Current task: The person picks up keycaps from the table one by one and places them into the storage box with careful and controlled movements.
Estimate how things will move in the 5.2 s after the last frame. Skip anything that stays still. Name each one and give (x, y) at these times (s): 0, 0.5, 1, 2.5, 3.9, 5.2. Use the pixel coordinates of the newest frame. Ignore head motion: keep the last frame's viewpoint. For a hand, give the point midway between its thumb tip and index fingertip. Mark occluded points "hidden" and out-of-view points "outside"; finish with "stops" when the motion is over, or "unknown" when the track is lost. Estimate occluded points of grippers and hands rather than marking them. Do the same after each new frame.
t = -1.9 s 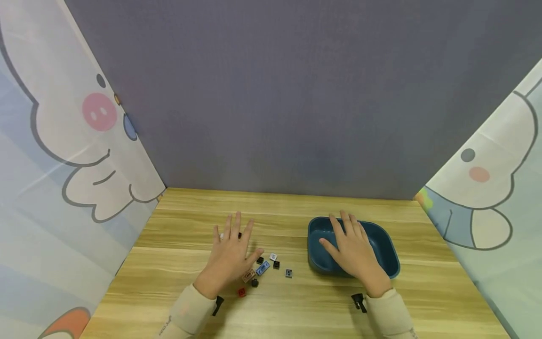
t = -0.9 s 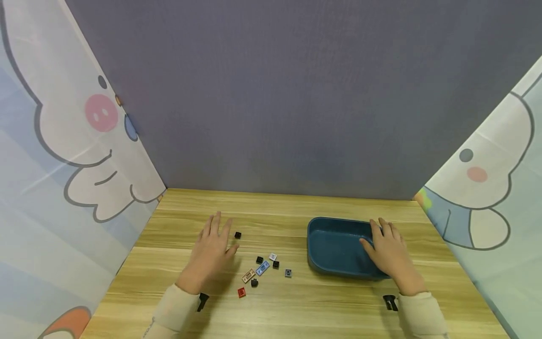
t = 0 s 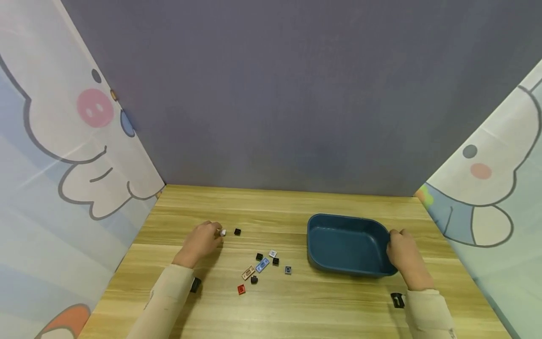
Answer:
white keycap: (224, 233) (224, 232) (223, 230) (323, 235) (323, 246) (323, 246)
left hand: (218, 240) (219, 238) (218, 236) (323, 242) (306, 239) (229, 233)

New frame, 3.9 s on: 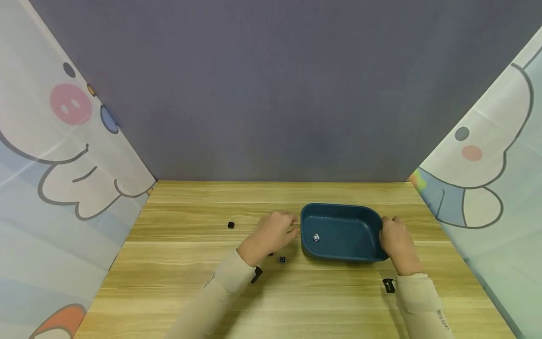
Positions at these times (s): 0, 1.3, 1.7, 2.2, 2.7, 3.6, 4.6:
black keycap: (230, 225) (230, 225) (231, 224) (233, 223) (256, 218) (311, 233) (308, 245)
left hand: (298, 230) (222, 227) (225, 229) (228, 227) (251, 223) (311, 238) (312, 239)

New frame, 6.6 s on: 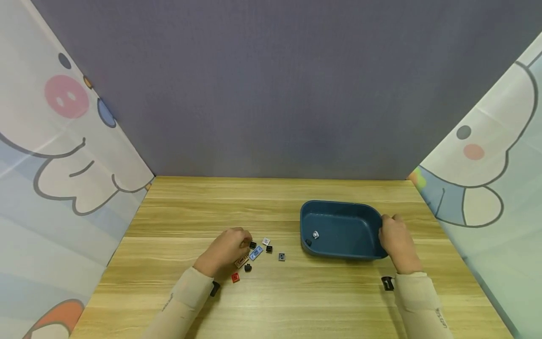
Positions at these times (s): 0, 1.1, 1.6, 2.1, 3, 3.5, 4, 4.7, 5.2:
black keycap: (252, 245) (257, 239) (288, 230) (321, 238) (315, 244) (312, 247) stops
left hand: (247, 250) (253, 244) (286, 236) (321, 243) (314, 241) (295, 236) (268, 238) (261, 244) (262, 245)

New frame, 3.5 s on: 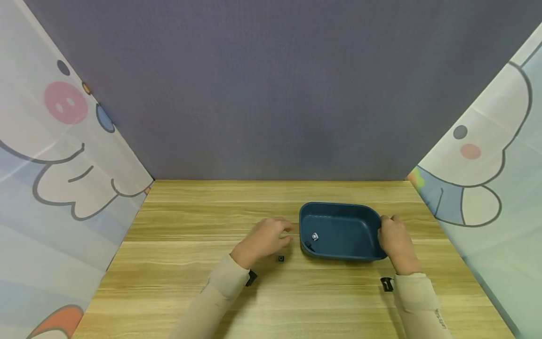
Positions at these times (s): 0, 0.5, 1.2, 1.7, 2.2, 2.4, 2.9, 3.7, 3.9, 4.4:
white keycap: (265, 244) (265, 244) (265, 244) (266, 244) (266, 244) (267, 242) (276, 234) (321, 230) (327, 233) (320, 252)
left hand: (294, 238) (267, 240) (261, 247) (261, 247) (262, 246) (263, 247) (270, 240) (320, 237) (326, 239) (325, 239)

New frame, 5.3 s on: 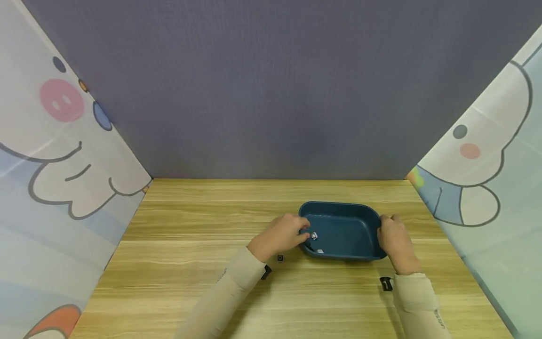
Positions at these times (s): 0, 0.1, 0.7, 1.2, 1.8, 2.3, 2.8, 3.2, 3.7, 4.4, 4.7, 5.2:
long tan keycap: (240, 263) (240, 263) (240, 263) (240, 263) (239, 264) (239, 263) (241, 253) (269, 237) (318, 229) (329, 247) stops
left hand: (311, 237) (304, 236) (255, 242) (229, 263) (232, 280) (231, 278) (231, 266) (262, 247) (312, 238) (328, 245) (328, 246) (322, 242)

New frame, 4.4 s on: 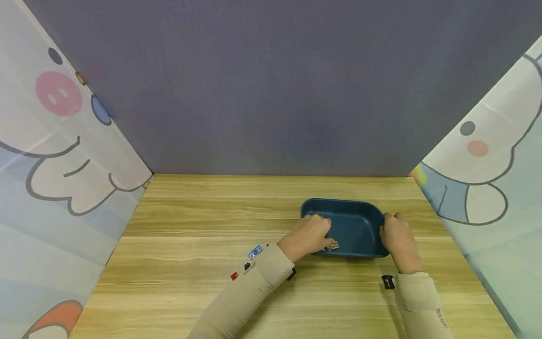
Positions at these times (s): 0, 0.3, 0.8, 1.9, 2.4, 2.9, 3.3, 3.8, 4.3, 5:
black keycap: (270, 248) (270, 248) (270, 248) (270, 248) (269, 249) (269, 247) (276, 237) (313, 229) (325, 230) (321, 244)
left hand: (332, 243) (332, 244) (325, 240) (265, 252) (263, 255) (264, 253) (274, 243) (313, 234) (326, 235) (324, 235)

